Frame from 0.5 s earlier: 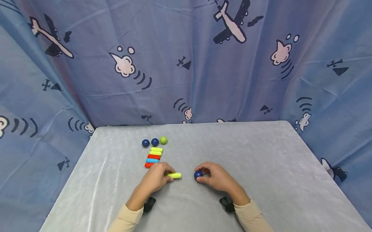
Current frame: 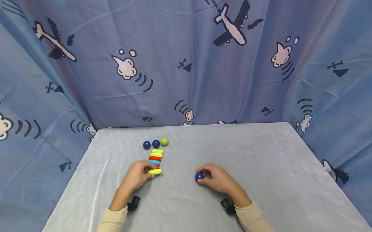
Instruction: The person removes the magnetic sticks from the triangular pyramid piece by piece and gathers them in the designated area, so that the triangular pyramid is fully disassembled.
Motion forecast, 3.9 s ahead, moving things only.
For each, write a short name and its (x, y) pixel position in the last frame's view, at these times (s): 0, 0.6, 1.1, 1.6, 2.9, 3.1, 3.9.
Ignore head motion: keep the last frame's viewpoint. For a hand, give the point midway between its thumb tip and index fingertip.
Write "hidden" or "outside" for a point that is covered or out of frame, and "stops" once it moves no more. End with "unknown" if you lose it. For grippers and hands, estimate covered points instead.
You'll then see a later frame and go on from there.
dark blue magnetic ball: (199, 177) (199, 178) (199, 178) (199, 178) (187, 155) (182, 152) (176, 144)
right hand: (203, 176) (203, 177) (203, 177) (202, 178) (191, 155) (186, 151) (180, 143)

